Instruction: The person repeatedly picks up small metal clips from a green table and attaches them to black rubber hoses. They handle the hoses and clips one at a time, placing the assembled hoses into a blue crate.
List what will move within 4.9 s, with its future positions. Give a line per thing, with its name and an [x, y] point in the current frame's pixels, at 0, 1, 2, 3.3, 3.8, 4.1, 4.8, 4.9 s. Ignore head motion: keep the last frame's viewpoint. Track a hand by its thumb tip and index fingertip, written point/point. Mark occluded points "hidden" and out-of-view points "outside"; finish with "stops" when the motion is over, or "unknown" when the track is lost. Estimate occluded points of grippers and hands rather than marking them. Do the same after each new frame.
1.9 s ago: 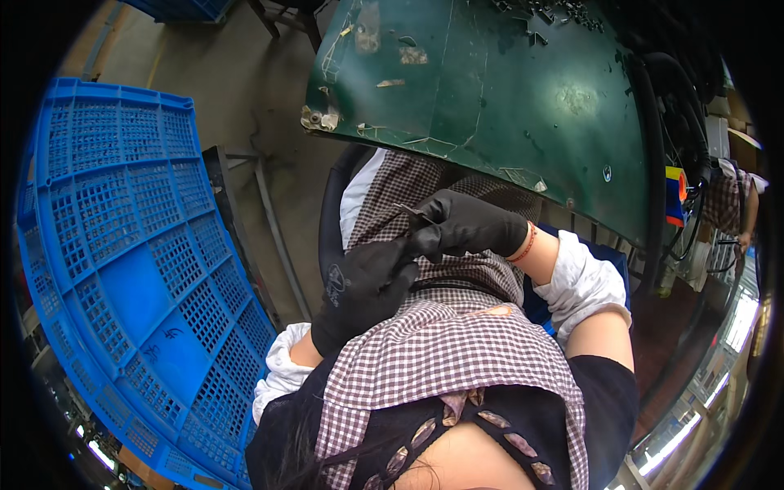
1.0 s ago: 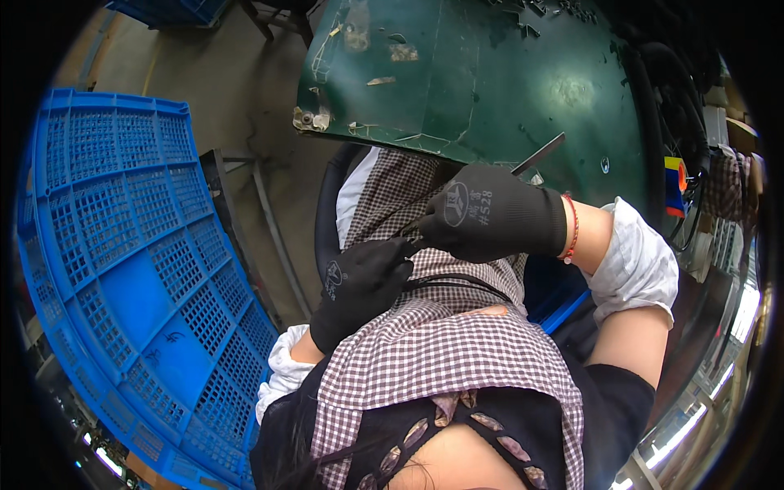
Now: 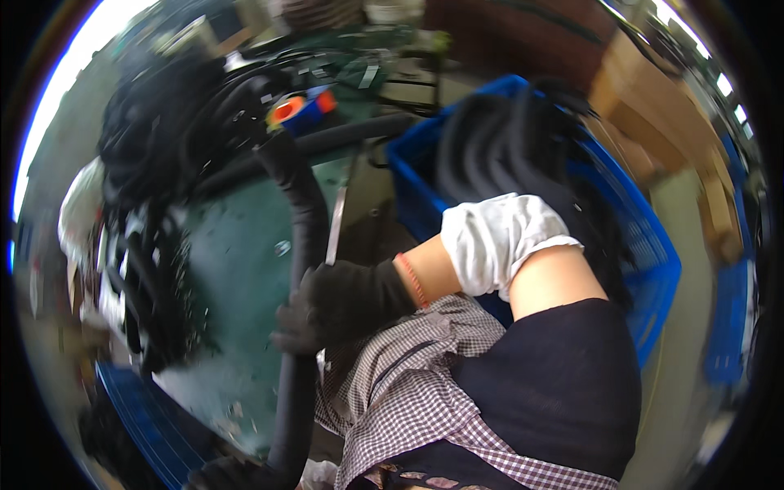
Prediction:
black foam-covered hose: [300, 343] [597, 270] hidden hidden hidden hidden hidden hidden
black foam-covered hose: hidden hidden [124, 314] outside outside [338, 489] [336, 481] [336, 478]
flat metal insertion tool: [331, 260] hidden [190, 244] [231, 363] [291, 461] [288, 441] [301, 435] [307, 451]
small metal spring clip: hidden hidden hidden [234, 389] [237, 394] [239, 398] [244, 407] [257, 427]
left hand: outside/[178, 489] [310, 374]/[318, 354] [186, 366]/[169, 363] outside outside [380, 487]/[366, 475] [372, 470]/[351, 481] [372, 467]/[352, 481]
right hand: [309, 336]/[283, 331] [612, 280]/[618, 282] [191, 246]/[189, 243] [232, 381]/[231, 387] [303, 479]/[310, 476] [306, 460]/[314, 456] [220, 391]/[245, 404] [225, 413]/[256, 420]

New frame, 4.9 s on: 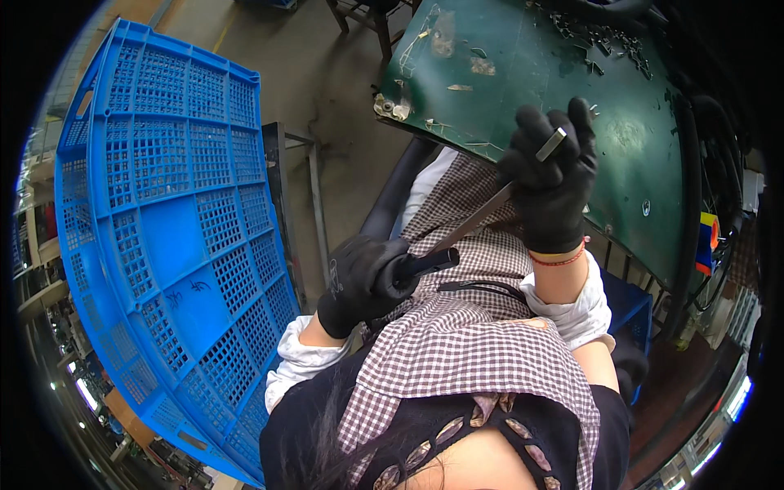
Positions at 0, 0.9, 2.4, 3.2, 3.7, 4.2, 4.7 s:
flat metal insertion tool: [490, 208] [527, 197] [446, 278] [507, 211] [482, 212] [478, 216] [446, 231]
small metal spring clip: [551, 143] [525, 229] [433, 282] [479, 224] [464, 230] [463, 235] hidden
left hand: [413, 270]/[403, 250] [432, 271]/[432, 233] [435, 257]/[431, 236] [438, 274]/[426, 233] [431, 279]/[422, 251] [436, 278]/[427, 251] [425, 282]/[422, 260]
right hand: [583, 102]/[575, 160] [598, 157]/[559, 217] [428, 272]/[428, 231] [473, 239]/[476, 230] [466, 246]/[462, 234] [463, 253]/[463, 243] [442, 254]/[447, 261]

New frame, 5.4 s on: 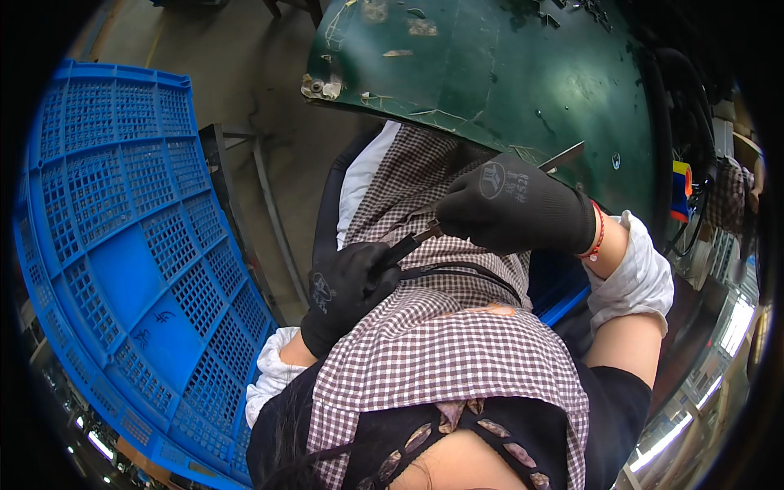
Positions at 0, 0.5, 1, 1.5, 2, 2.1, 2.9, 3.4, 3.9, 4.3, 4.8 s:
black foam-covered hose: [328, 211] [326, 215] [250, 231] [302, 341] [373, 254] [378, 223] [349, 150] [341, 181] [328, 198] stops
flat metal insertion tool: [502, 190] [500, 194] [553, 96] [474, 206] [405, 182] [404, 174] [532, 90] [451, 229] [424, 220] [434, 207] [416, 214]
small metal spring clip: hidden hidden hidden hidden hidden hidden [508, 63] [389, 222] [406, 221] [422, 217] [419, 226]
left hand: [394, 274]/[385, 249] [402, 280]/[392, 255] [244, 296]/[233, 271] [77, 295]/[89, 292] [390, 279]/[362, 180] [399, 258]/[381, 175] [373, 209]/[387, 181] [393, 239]/[398, 210] [408, 247]/[411, 220] [413, 263]/[403, 216] [412, 273]/[405, 239]
right hand: [466, 229]/[457, 223] [454, 247]/[453, 239] [498, 118]/[501, 80] [481, 237]/[445, 221] [410, 208]/[419, 193] [411, 190]/[413, 165] [521, 99]/[527, 85] [420, 242]/[405, 207] [411, 247]/[422, 232] [424, 239]/[439, 223] [419, 252]/[431, 247]

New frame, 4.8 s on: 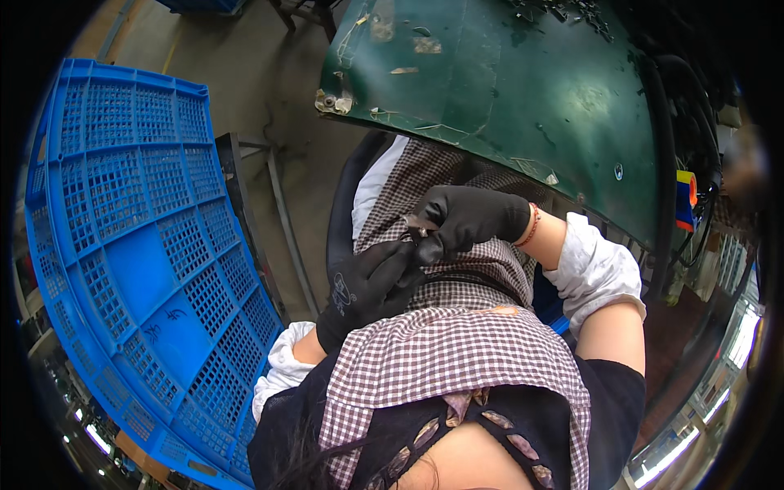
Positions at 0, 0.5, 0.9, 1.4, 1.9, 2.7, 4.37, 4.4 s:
black foam-covered hose: [341, 202] [343, 202] [344, 205] [345, 198] [426, 4] [483, 456] hidden hidden
flat metal insertion tool: [420, 223] [496, 216] [515, 201] [566, 164] [577, 166] hidden [586, 54] [585, 53]
left hand: [417, 280]/[409, 247] [420, 274]/[409, 235] [422, 277]/[419, 240] [326, 239]/[306, 210] [251, 135]/[205, 90] [601, 233]/[597, 219] outside outside
right hand: [422, 259]/[434, 254] [468, 235]/[469, 226] [472, 241]/[470, 238] [514, 188]/[514, 172] [494, 165]/[513, 126] [500, 453]/[487, 458] [578, 39]/[575, 35] [577, 39]/[574, 35]

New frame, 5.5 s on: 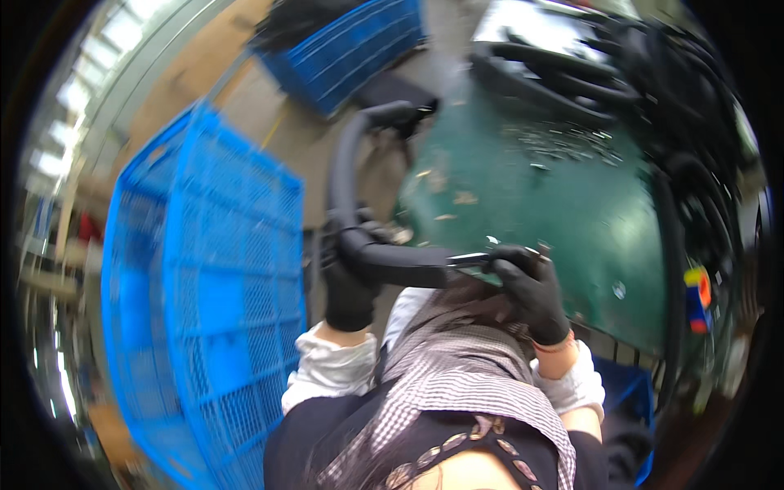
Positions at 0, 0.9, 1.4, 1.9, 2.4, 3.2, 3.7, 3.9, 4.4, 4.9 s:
black foam-covered hose: [342, 196] [385, 307] [384, 288] [388, 284] [392, 289] [392, 298] [393, 296] [393, 296] [392, 301] [335, 320]
flat metal insertion tool: [539, 254] [490, 285] [465, 300] [454, 303] [478, 295] [453, 315] [467, 313] [501, 310] [513, 311] [486, 274]
small metal spring clip: [492, 241] [452, 281] [432, 300] [425, 320] [455, 301] hidden hidden hidden hidden hidden
left hand: [325, 218]/[359, 202] [433, 353]/[435, 296] [420, 315]/[424, 297] [433, 327]/[431, 306] [437, 338]/[430, 305] [439, 357]/[442, 334] [439, 345]/[439, 320] [441, 345]/[437, 320] [443, 356]/[445, 336] [266, 356]/[260, 320]
right hand: [497, 266]/[488, 256] [437, 303]/[442, 310] [445, 312]/[437, 308] [433, 320]/[433, 305] [446, 314]/[449, 307] [447, 346]/[446, 344] [475, 320]/[474, 312] [478, 326]/[479, 321] [473, 343]/[474, 337] [485, 292]/[485, 266]

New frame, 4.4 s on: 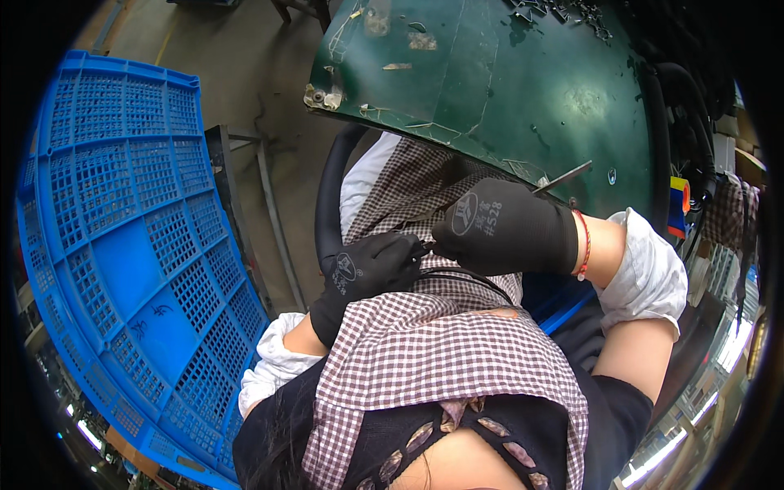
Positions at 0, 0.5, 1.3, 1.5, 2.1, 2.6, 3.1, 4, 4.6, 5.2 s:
black foam-covered hose: [328, 202] [251, 274] [312, 241] [359, 201] [330, 157] [316, 187] [317, 197] [321, 189] [323, 202] [327, 202]
flat metal insertion tool: [508, 203] [470, 153] [447, 155] [442, 156] [503, 22] [416, 209] [417, 197] [434, 192] [423, 210] [407, 218]
small metal spring clip: hidden hidden hidden hidden [493, 15] [395, 208] [420, 209] [421, 220] [418, 240] hidden
left hand: [414, 268]/[413, 241] [189, 355]/[157, 312] [314, 256]/[253, 177] [387, 243]/[364, 171] [366, 214]/[370, 184] [403, 220]/[392, 196] [391, 229]/[387, 204] [401, 262]/[400, 223] [402, 274]/[402, 241] [400, 267]/[395, 237]
right hand: [457, 251]/[456, 242] [472, 180]/[465, 141] [383, 220]/[388, 199] [380, 178]/[378, 138] [506, 33]/[511, 30] [408, 219]/[407, 200] [397, 230]/[413, 199] [422, 242]/[419, 228] [420, 264]/[434, 256] [408, 246]/[415, 230]

